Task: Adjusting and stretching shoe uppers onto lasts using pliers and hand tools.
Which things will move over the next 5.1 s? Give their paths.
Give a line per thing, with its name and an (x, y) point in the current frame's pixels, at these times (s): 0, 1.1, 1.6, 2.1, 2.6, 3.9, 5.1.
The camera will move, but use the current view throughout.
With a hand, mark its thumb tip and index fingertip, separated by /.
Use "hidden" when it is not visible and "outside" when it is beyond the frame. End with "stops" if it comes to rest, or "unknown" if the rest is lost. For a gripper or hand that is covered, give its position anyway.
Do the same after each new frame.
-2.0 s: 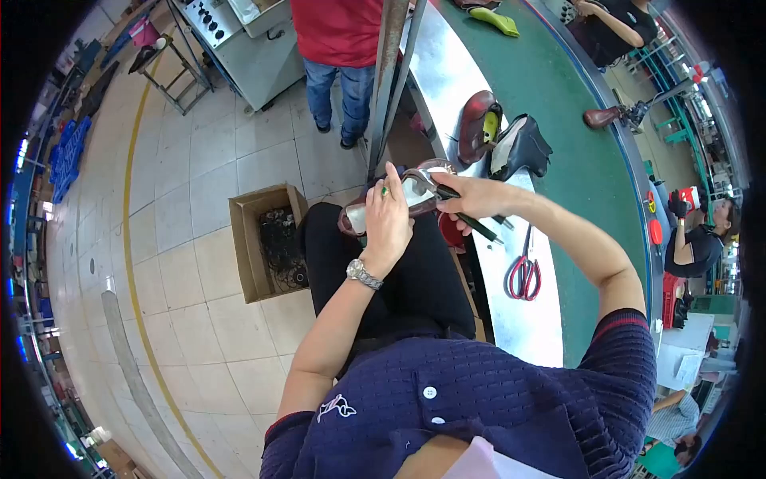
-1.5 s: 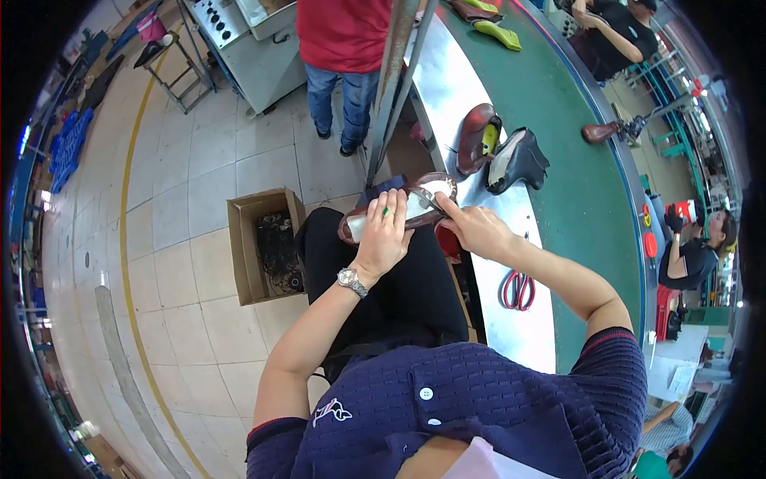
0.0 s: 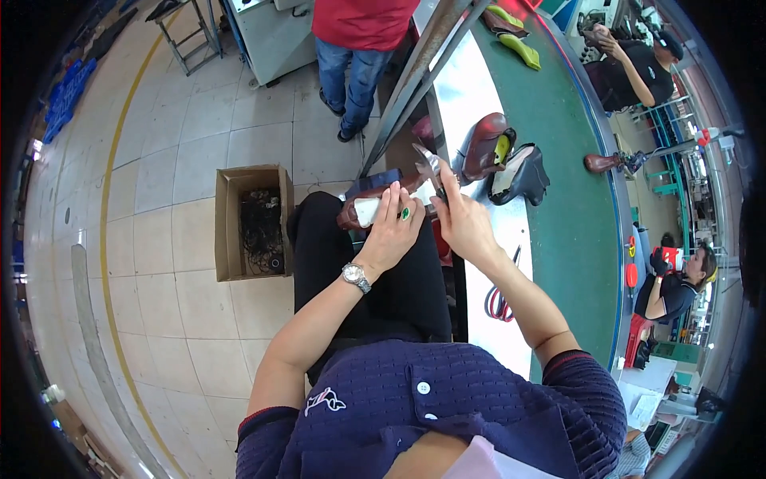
brown leather ankle boot on a last: (395, 201) (399, 197) (398, 237) (379, 264) (383, 289) (385, 294) (469, 258)
green-handled lasting pliers: (437, 177) (400, 193) (445, 220) (443, 298) (424, 326) (422, 324) (494, 276)
left hand: (408, 219)/(413, 198) (377, 230)/(355, 181) (380, 251)/(334, 231) (390, 313)/(345, 235) (374, 268)/(377, 258) (379, 270)/(386, 273) (471, 321)/(458, 319)
right hand: (434, 208)/(436, 163) (404, 218)/(403, 172) (450, 235)/(452, 200) (435, 304)/(427, 289) (409, 311)/(407, 333) (396, 315)/(427, 341) (444, 249)/(436, 217)

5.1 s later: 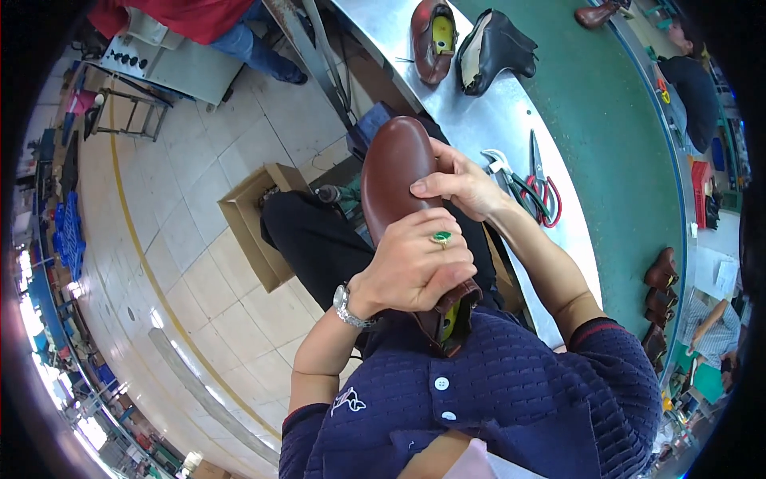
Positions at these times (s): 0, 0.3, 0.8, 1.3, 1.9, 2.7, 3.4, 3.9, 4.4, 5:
brown leather ankle boot on a last: (409, 210) (450, 187) (621, 135) (637, 183) stops
green-handled lasting pliers: (515, 183) (515, 183) (515, 183) (515, 183) (515, 183) (515, 183) (515, 183) (515, 183) (515, 183) (508, 160)
black leather ankle boot on a last: (493, 51) (493, 51) (493, 51) (493, 51) (500, 49) (348, 137) (384, 209) (420, 227) (370, 197) (362, 220)
left hand: (471, 271)/(460, 268) (501, 270)/(498, 251) unknown
right hand: (414, 186)/(398, 147) (440, 158)/(433, 134) (633, 180)/(620, 169) (558, 109)/(551, 105) (494, 69)/(523, 59) (405, 219)/(400, 128) (419, 265)/(404, 192) (449, 252)/(452, 227) (401, 235)/(393, 160) (504, 165)/(512, 139)

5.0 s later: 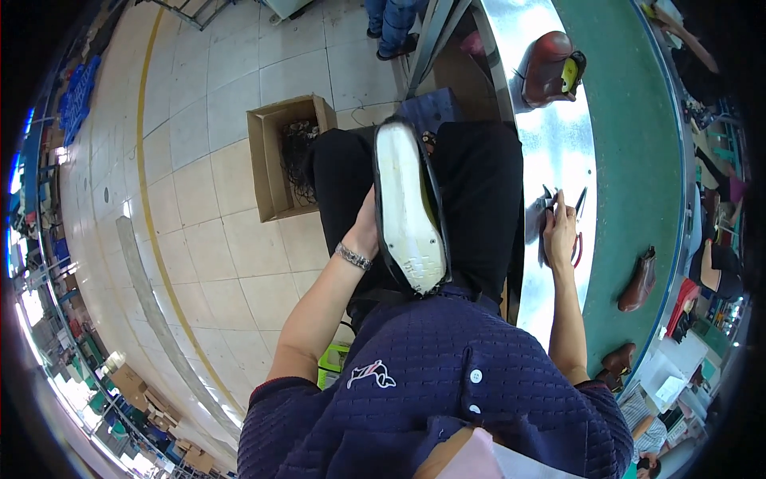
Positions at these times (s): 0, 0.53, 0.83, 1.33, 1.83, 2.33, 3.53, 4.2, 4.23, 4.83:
green-handled lasting pliers: (551, 210) (530, 200) (446, 178) (439, 174) (432, 122) (414, 131) (554, 185) (563, 178) (564, 179) (449, 228)
left hand: (380, 180)/(402, 177) (393, 146)/(389, 124) (385, 142)/(391, 129) (388, 136)/(390, 126) (396, 143)/(394, 127) (388, 146)/(387, 127) (365, 233)/(361, 259) (369, 224)/(361, 199) (375, 225)/(365, 196) (402, 231)/(383, 194)
right hand: (544, 212)/(561, 194) (528, 198)/(520, 173) (442, 188)/(437, 139) (434, 191)/(436, 139) (441, 154)/(431, 91) (432, 157)/(409, 93) (559, 246)/(573, 248) (550, 188)/(572, 184) (552, 187)/(574, 183) (463, 245)/(414, 207)

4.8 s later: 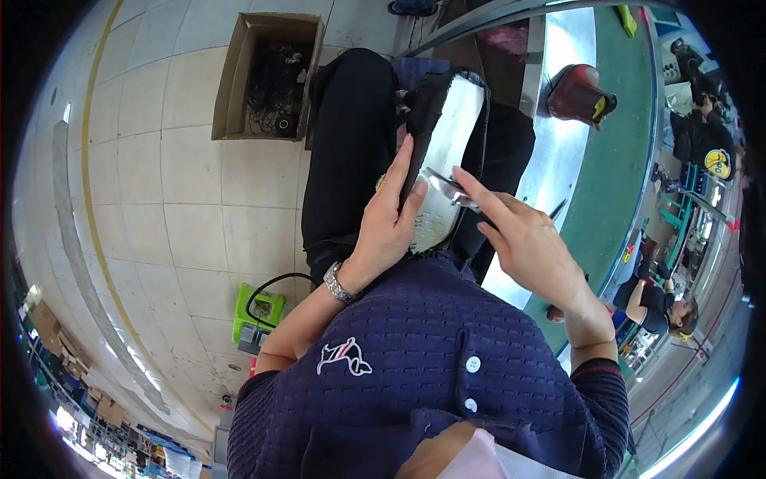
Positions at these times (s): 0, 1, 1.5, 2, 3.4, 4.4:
green-handled lasting pliers: (461, 198) (458, 197) (440, 118) (428, 139) (407, 174) (389, 233)
black leather ankle boot on a last: (443, 158) (441, 159) (436, 161) (434, 164) (432, 155) (431, 148)
left hand: (422, 188)/(407, 141) (434, 146)/(416, 111) (433, 150)/(413, 116) (436, 165)/(412, 112) (413, 186)/(397, 146) (418, 232)/(414, 207)
right hand: (487, 221)/(463, 168) (487, 230)/(461, 178) (474, 143)/(454, 93) (467, 172)/(449, 119) (475, 188)/(416, 157) (447, 244)/(404, 223)

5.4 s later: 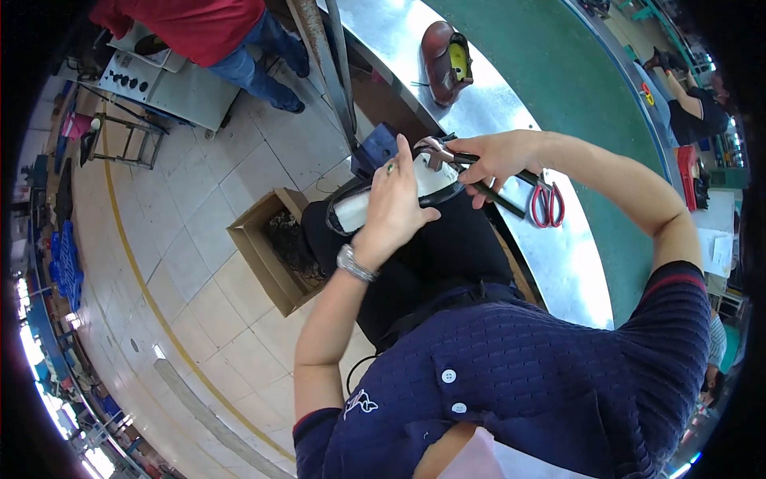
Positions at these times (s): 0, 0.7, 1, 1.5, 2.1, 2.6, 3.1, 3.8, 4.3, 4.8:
green-handled lasting pliers: (467, 168) (465, 185) (465, 172) (462, 140) (458, 204) (437, 218) (423, 171) (411, 179) (385, 184) (466, 193)
black leather ankle boot on a last: (395, 192) (405, 192) (402, 191) (403, 191) (408, 188) stops
left hand: (432, 207)/(397, 135) (437, 213)/(416, 161) (437, 212)/(423, 166) (442, 209)/(424, 167) (407, 194)/(398, 166) (401, 218)/(392, 167) (409, 213)/(397, 174) (404, 217)/(385, 169) (379, 220)/(367, 183) (417, 215)/(418, 162)
right hand: (461, 183)/(445, 157) (465, 204)/(458, 170) (482, 194)/(464, 158) (456, 176)/(453, 124) (454, 219)/(449, 177) (430, 231)/(429, 201) (438, 194)/(432, 143) (434, 212)/(419, 160) (419, 211)/(394, 154) (460, 210)/(461, 173)

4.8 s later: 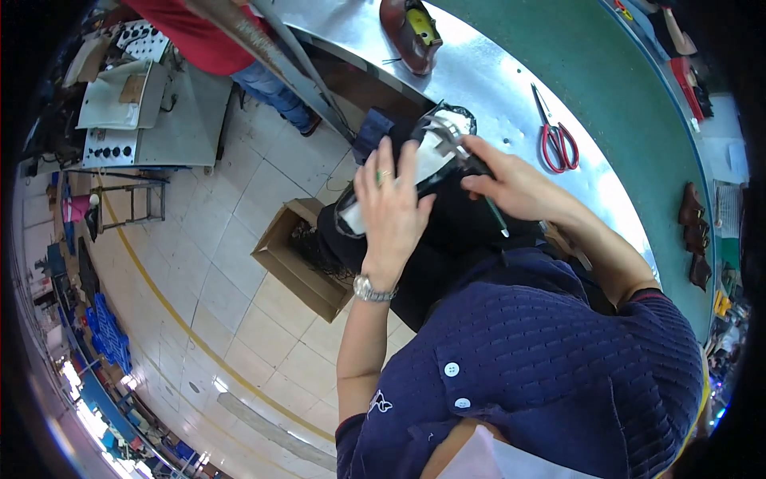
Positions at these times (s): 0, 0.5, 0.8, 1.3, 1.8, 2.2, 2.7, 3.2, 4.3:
green-handled lasting pliers: (469, 162) (482, 140) (471, 155) (469, 162) (500, 170) (505, 175) (494, 157) (486, 139) (495, 188)
black leather ankle boot on a last: (407, 170) (400, 186) (402, 185) (403, 184) (408, 183) (410, 183) (410, 190) (408, 192) (413, 187)
left hand: (426, 197)/(410, 145) (453, 179)/(436, 130) (456, 176)/(437, 135) (463, 181)/(438, 119) (465, 177)/(445, 128) (466, 178)/(450, 129) (471, 182)/(455, 146) (472, 186)/(451, 152) (468, 197)/(421, 129)
right hand: (468, 181)/(458, 143) (476, 153)/(462, 132) (474, 175)/(469, 138) (479, 186)/(473, 147) (500, 171)/(479, 159) (497, 177)/(479, 159) (521, 186)/(499, 147) (498, 149)/(485, 101) (495, 195)/(476, 166)

